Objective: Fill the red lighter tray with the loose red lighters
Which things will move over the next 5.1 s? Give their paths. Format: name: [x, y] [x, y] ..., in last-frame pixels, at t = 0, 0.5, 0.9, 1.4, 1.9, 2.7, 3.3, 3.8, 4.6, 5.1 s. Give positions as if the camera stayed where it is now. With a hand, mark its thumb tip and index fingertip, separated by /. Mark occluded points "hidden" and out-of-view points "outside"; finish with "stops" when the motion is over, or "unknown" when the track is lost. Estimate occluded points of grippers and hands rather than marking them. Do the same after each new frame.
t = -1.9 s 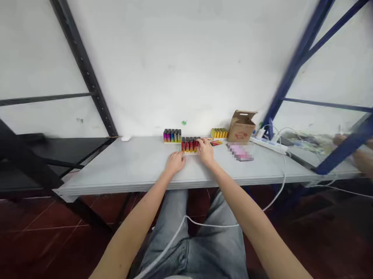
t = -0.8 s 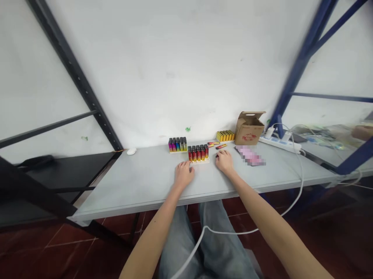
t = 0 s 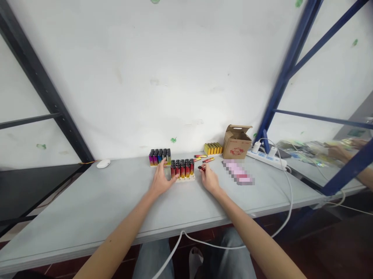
red and yellow lighter: [202, 168] [200, 162] [201, 164] [198, 165] [198, 166] [195, 164] [187, 167] [188, 167] hidden hidden
red and yellow lighter: [198, 159] [198, 159] [198, 159] [198, 159] [198, 159] [198, 159] [198, 159] [197, 160] [195, 161] [195, 167]
left hand: [176, 174]/[165, 157] [179, 183]/[170, 161] [177, 182]/[175, 163] [174, 183]/[172, 165] [174, 183]/[170, 164] [176, 181]/[172, 162] [175, 178]/[167, 160] stops
right hand: [201, 170]/[200, 168] [204, 153]/[199, 161] [202, 155]/[200, 164] [197, 159]/[198, 166] [198, 161]/[197, 167] [195, 158]/[193, 163] [188, 165]/[186, 162] [191, 164]/[190, 160] [196, 169]/[194, 159] [199, 169]/[193, 162]

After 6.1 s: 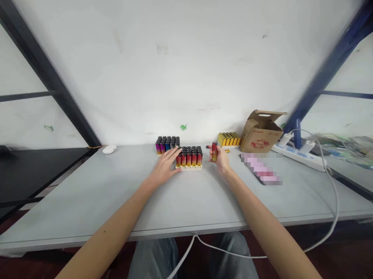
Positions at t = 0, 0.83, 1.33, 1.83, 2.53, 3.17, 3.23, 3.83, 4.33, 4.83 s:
white tray of red lighters: [189, 157] [196, 154] stops
red and yellow lighter: [214, 152] [214, 153] [214, 154] [213, 154] [200, 156] [195, 157] [195, 157] [192, 155] [193, 155] hidden
left hand: [181, 168]/[182, 149] [188, 164]/[186, 145] [186, 163]/[186, 147] [184, 166]/[184, 145] [186, 165]/[185, 146] [189, 164]/[187, 148] [189, 164]/[187, 148] [187, 164]/[188, 148] stops
right hand: [216, 144]/[210, 147] [215, 145]/[213, 155] [215, 147]/[213, 157] [213, 147]/[211, 157] [197, 157]/[197, 154] [194, 159]/[193, 155] [194, 160]/[193, 155] [192, 159]/[189, 151] [196, 156]/[193, 147] [216, 153]/[214, 145]

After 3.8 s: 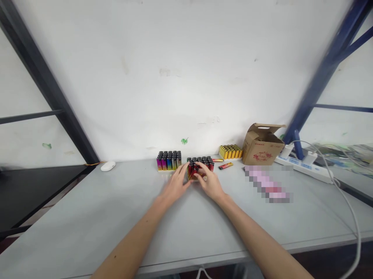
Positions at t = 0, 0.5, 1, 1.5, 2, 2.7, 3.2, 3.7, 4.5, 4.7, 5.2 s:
red and yellow lighter: [217, 160] [217, 160] [217, 160] [218, 163] [219, 165] [221, 168] [212, 173] [210, 175] [208, 174] [210, 173] [200, 174]
right hand: [196, 175]/[193, 166] [200, 171]/[196, 162] [220, 167]/[217, 158] [218, 168]/[216, 164] [216, 166]/[216, 168] [220, 156]/[217, 170] [210, 164]/[210, 175] [210, 164]/[209, 176] [210, 164]/[207, 177] [211, 163]/[209, 175] [202, 172]/[199, 171]

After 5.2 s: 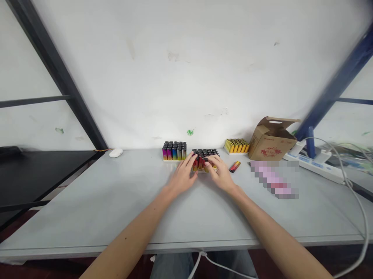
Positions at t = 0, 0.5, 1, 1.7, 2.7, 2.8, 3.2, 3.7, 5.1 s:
red and yellow lighter: [235, 167] [235, 167] [235, 167] [227, 164] [225, 158] [225, 160] [224, 162] [222, 163] [221, 164]
right hand: [207, 163]/[203, 162] [206, 165]/[204, 160] [206, 165]/[201, 159] [231, 167]/[227, 156] [225, 152]/[221, 156] [227, 150]/[220, 156] [224, 152]/[222, 164] [222, 154]/[220, 166] [220, 156]/[221, 167]

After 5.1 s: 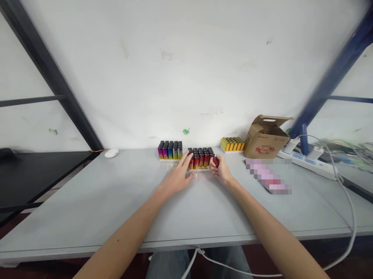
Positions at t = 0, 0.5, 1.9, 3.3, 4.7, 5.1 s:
red and yellow lighter: [216, 162] [214, 163] [212, 162] [206, 162] hidden hidden
left hand: [193, 172]/[193, 154] [193, 172]/[193, 154] [193, 173]/[193, 154] [194, 172]/[193, 154] [192, 164]/[195, 151] [193, 157]/[196, 145]
right hand: [215, 154]/[216, 165] [212, 155]/[214, 166] [212, 153]/[209, 163] [205, 161]/[202, 156] [206, 166]/[206, 148] [206, 160]/[207, 144]

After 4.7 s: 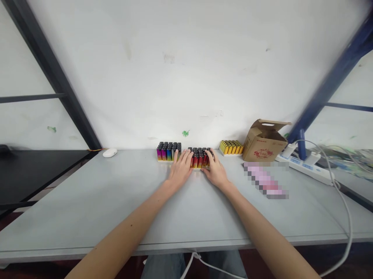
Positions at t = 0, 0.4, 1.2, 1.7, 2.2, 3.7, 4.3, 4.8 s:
white tray of red lighters: [200, 158] [199, 154] [202, 147] stops
white tray of multicolored lighters: [169, 152] [169, 152] [169, 152] [169, 152] [169, 152] [185, 164] [190, 159] [185, 164]
left hand: [191, 166]/[194, 154] [192, 159]/[195, 148] [196, 151]/[197, 143] [185, 153]/[185, 140] [167, 159]/[164, 146] [179, 175]/[172, 148] [180, 172]/[175, 151] [187, 182]/[177, 152]
right hand: [204, 169]/[205, 151] [205, 162]/[206, 146] [205, 157]/[209, 141] [197, 159]/[200, 146] [186, 172]/[189, 158] [191, 175]/[195, 152] [192, 168]/[198, 151] [196, 169]/[185, 161]

